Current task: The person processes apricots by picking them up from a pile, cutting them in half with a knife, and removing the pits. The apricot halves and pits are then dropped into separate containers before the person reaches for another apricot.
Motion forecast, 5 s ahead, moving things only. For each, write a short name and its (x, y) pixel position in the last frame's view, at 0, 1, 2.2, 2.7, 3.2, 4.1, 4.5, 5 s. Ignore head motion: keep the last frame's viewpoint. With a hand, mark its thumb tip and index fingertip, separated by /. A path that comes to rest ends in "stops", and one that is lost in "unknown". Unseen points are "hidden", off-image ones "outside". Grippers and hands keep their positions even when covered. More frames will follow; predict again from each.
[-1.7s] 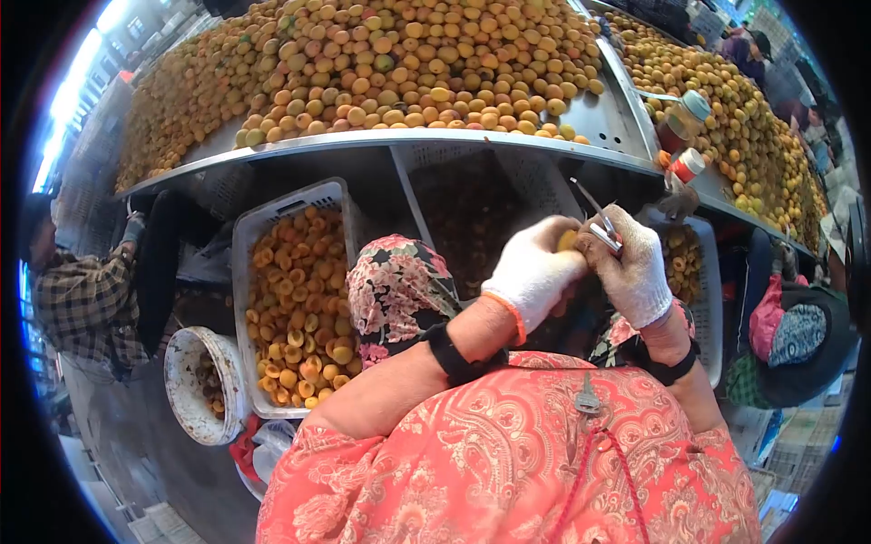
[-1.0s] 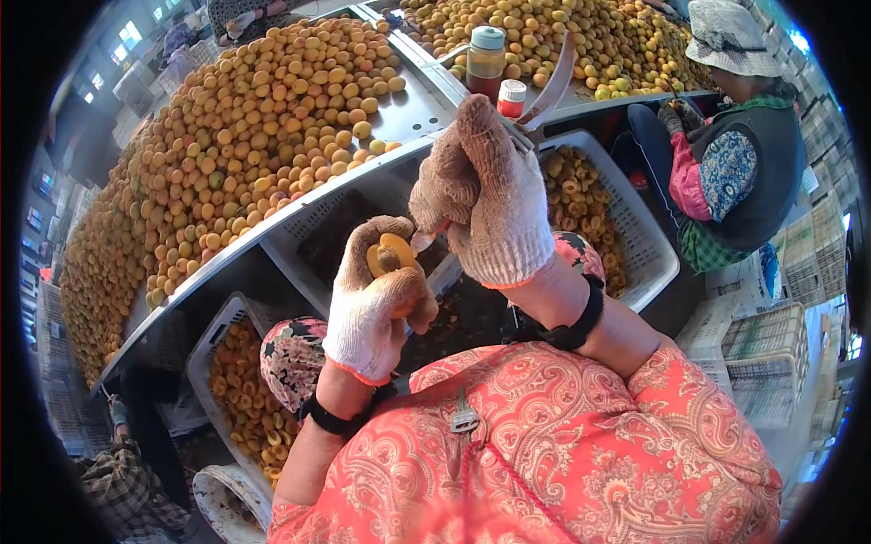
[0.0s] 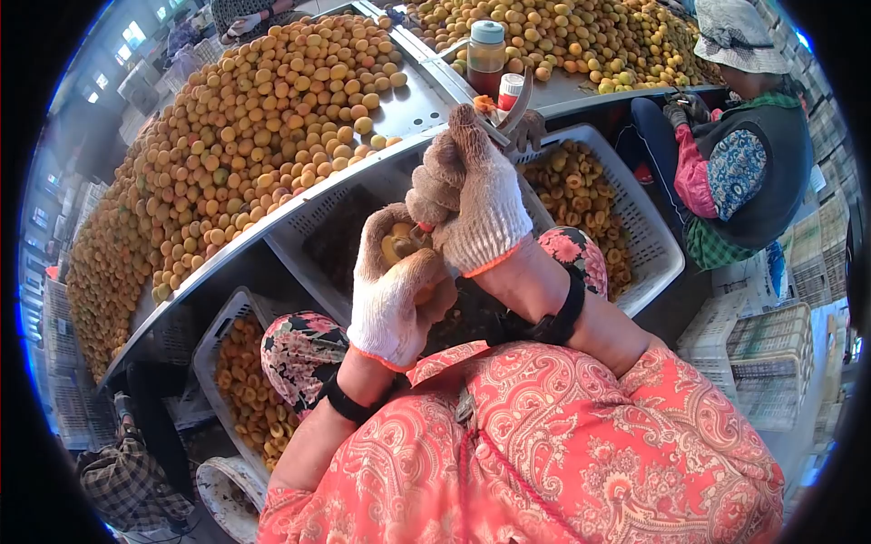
curved knife with red handle: (501, 132) (441, 181) (408, 168) (399, 171) (340, 242) (354, 251) (357, 243) (362, 232)
cut apricot: (399, 245) (296, 254) hidden hidden hidden hidden hidden hidden
yellow-orange apricot: hidden hidden hidden (272, 124) (290, 223) (311, 220) (321, 217) (338, 213)
left hand: (437, 253)/(415, 212) (304, 262)/(306, 254) (261, 141)/(258, 129) (275, 131)/(271, 115) (302, 239)/(290, 196) (287, 215)/(323, 200) (296, 207)/(319, 191) (307, 207)/(335, 199)
right hand: (467, 106)/(456, 160) (420, 180)/(427, 184) (397, 181)/(402, 187) (395, 184)/(395, 192) (342, 264)/(358, 260) (349, 272)/(368, 258) (357, 261)/(373, 249) (361, 251)/(370, 234)

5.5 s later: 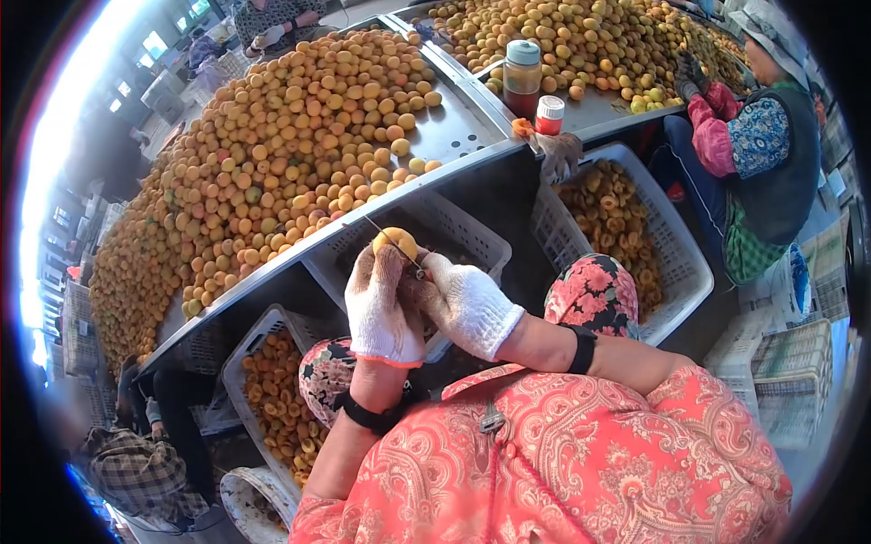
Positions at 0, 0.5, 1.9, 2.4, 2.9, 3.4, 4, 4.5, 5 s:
curved knife with red handle: (411, 262) (413, 258) (417, 257) (416, 259) (457, 213) (432, 215) (411, 218) (379, 226) (371, 236)
yellow-orange apricot: (395, 248) (394, 240) (401, 239) (403, 249) (444, 265) (442, 272) hidden hidden hidden
left hand: (384, 251)/(394, 237) (379, 236)/(393, 232) (386, 240)/(396, 231) (379, 242)/(396, 237) (429, 258)/(442, 252) (419, 253)/(430, 245) (409, 248)/(435, 251) (370, 250)/(403, 248) (365, 252)/(401, 258)
right hand: (414, 284)/(417, 265) (418, 278)/(426, 267) (418, 278)/(424, 258) (426, 284)/(432, 271) (434, 229)/(448, 244) (422, 234)/(435, 244) (404, 235)/(418, 243) (371, 238)/(387, 247) (366, 246)/(387, 253)

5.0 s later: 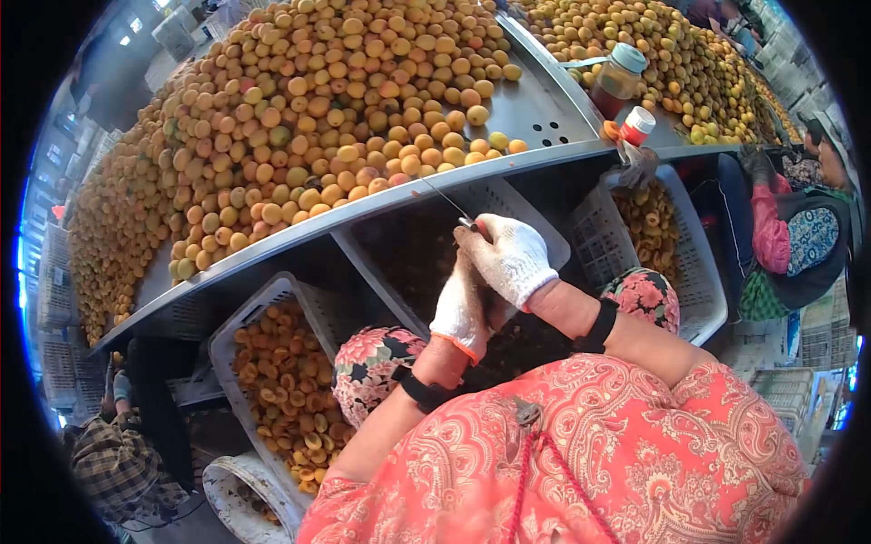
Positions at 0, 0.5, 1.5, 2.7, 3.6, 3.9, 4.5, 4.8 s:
curved knife with red handle: (464, 219) (438, 243) (449, 273) (514, 238) (498, 271) (484, 263) (568, 207) (609, 193)
left hand: (458, 238)/(496, 252) (441, 254)/(479, 253) (467, 266)/(493, 284) (496, 263)/(482, 225) (484, 273)/(464, 231) (459, 253)/(464, 236) (481, 254)/(478, 232) (492, 255)/(493, 243)
right hand: (459, 231)/(477, 242) (446, 257)/(458, 256) (462, 277)/(470, 267) (515, 255)/(524, 251) (502, 292)/(511, 282) (492, 288)/(500, 277) (539, 220)/(536, 225) (568, 177)/(560, 202)

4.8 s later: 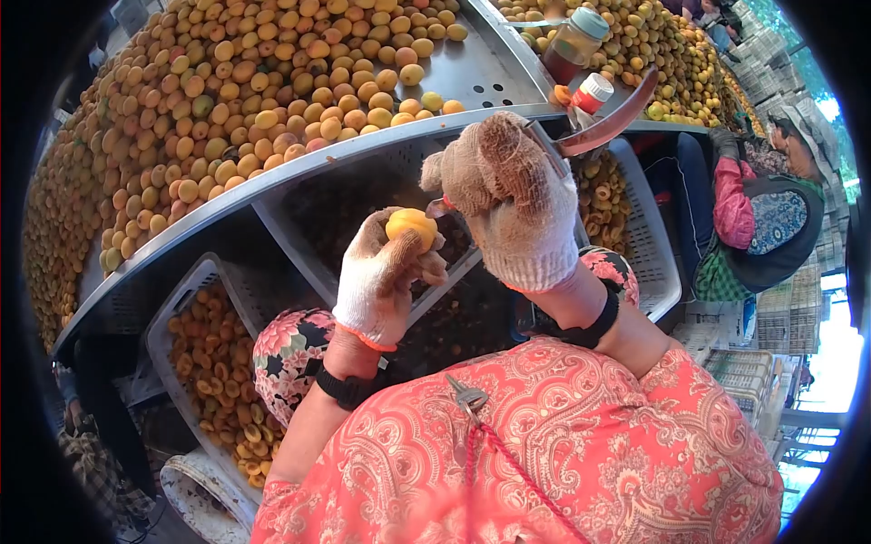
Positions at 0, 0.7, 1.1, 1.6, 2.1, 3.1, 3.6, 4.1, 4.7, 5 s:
curved knife with red handle: (553, 150) (442, 238) (415, 276) (451, 229) (447, 206) (519, 140) (554, 156) (623, 199) (676, 207) (464, 237)
yellow-orange apricot: (410, 230) (386, 233) hidden hidden hidden (416, 240) (184, 311) (290, 361) (454, 322) (423, 305)
left hand: (408, 229)/(414, 213) (390, 217)/(400, 211) (392, 227)/(412, 217) (405, 227)/(423, 229) (409, 235)/(426, 235) (393, 221)/(431, 230) (166, 307)/(188, 290) (306, 388)/(306, 308) (490, 359)/(469, 280) (455, 336)/(429, 251)
right hand: (496, 127)/(486, 160) (409, 261)/(398, 239) (378, 288)/(385, 282) (392, 236)/(395, 214) (385, 206)/(412, 226) (490, 114)/(494, 172) (513, 129)/(526, 197) (623, 164)/(541, 251) (664, 160)/(599, 262) (447, 279)/(466, 260)

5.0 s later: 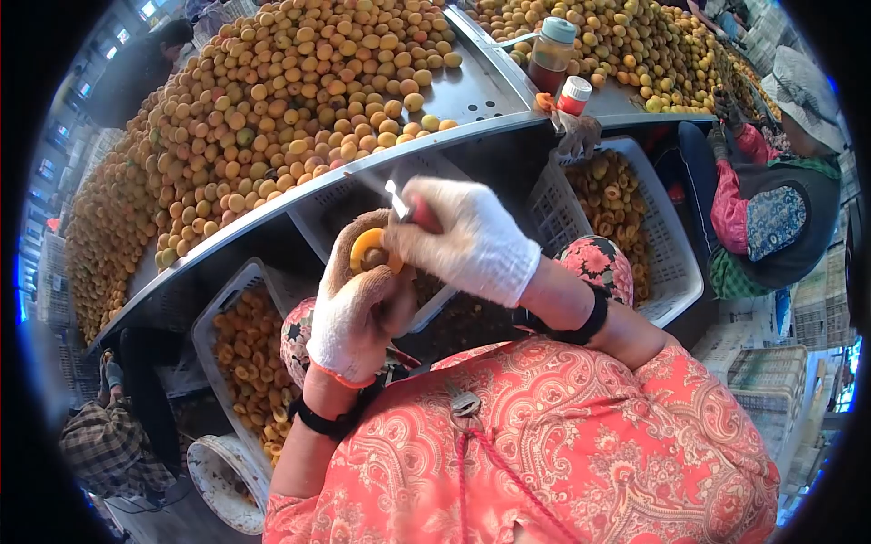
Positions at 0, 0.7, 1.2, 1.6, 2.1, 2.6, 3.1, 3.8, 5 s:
curved knife with red handle: (401, 204) (529, 137) (527, 141) (524, 121) (586, 117) (571, 116) (563, 124) (582, 140) (574, 143)
yellow-orange apricot: (376, 252) (383, 246) (411, 244) (412, 230) (449, 222) (440, 215) (448, 216) (451, 223) (460, 213)
left hand: (393, 270)/(385, 219) (384, 247)/(389, 216) (423, 262)/(420, 224) (435, 245)/(417, 204) (471, 240)/(468, 193) (466, 229)/(452, 190) (459, 229)/(450, 181) (461, 237)/(462, 209) (473, 225)/(455, 180)
right hand: (387, 231)/(408, 222) (467, 122)/(451, 167) (475, 125)/(455, 176) (472, 99)/(461, 166) (541, 75)/(537, 159) (515, 85)/(514, 138) (520, 90)/(524, 135) (523, 112)/(503, 126) (520, 114)/(521, 146)

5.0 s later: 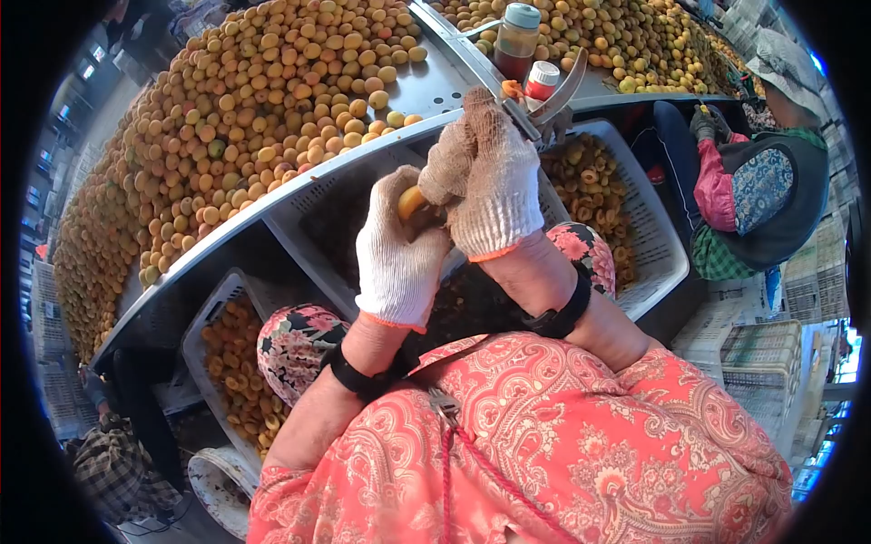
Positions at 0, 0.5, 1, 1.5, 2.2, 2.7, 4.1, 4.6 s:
curved knife with red handle: (527, 122) (476, 113) (388, 254) (397, 243) (415, 202) (425, 215) (420, 187) (419, 235)
yellow-orange apricot: (418, 207) (400, 227) hidden hidden (297, 256) hidden hidden hidden
reddish-orange apricot: hidden hidden hidden hidden hidden hidden (345, 172) (367, 207)
left hand: (432, 217)/(410, 173) (393, 199)/(419, 197) (374, 211)/(390, 204) (372, 221)/(390, 212) (279, 243)/(291, 224) (165, 256)/(166, 248) (325, 158)/(341, 144) (355, 227)/(368, 182)
right hand: (467, 98)/(469, 131) (427, 96)/(420, 134) (402, 248)/(385, 211) (387, 257)/(385, 227) (395, 216)/(400, 205) (430, 238)/(438, 228) (422, 209)/(430, 220) (424, 265)/(432, 266)

